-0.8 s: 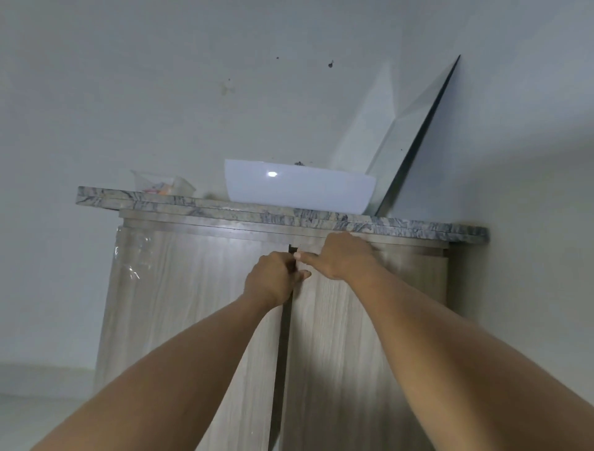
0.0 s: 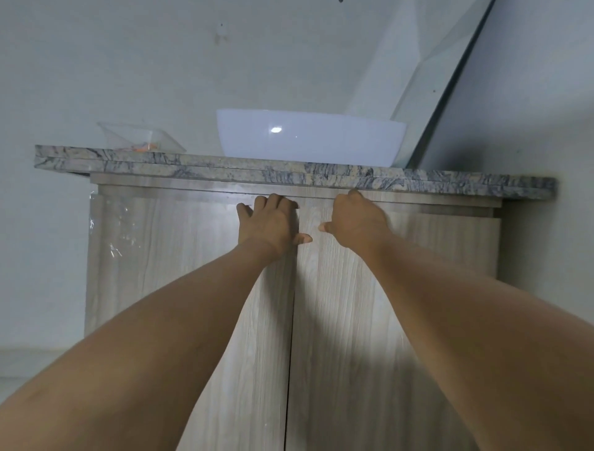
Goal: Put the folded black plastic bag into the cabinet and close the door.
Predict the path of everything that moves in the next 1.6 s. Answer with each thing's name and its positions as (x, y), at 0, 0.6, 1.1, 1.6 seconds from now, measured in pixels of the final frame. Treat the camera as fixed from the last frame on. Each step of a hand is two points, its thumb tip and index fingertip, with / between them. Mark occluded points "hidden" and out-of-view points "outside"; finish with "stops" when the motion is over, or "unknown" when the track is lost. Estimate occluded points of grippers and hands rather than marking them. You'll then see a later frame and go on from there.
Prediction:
light wood-grain cabinet door: (186, 307) (186, 310) (188, 309) (189, 319)
left hand: (312, 232)/(293, 200) (310, 234)/(292, 204) (305, 259)/(292, 210) (295, 303)/(296, 254)
right hand: (320, 224)/(341, 210) (323, 226)/(341, 213) (327, 246)/(343, 211) (343, 270)/(344, 239)

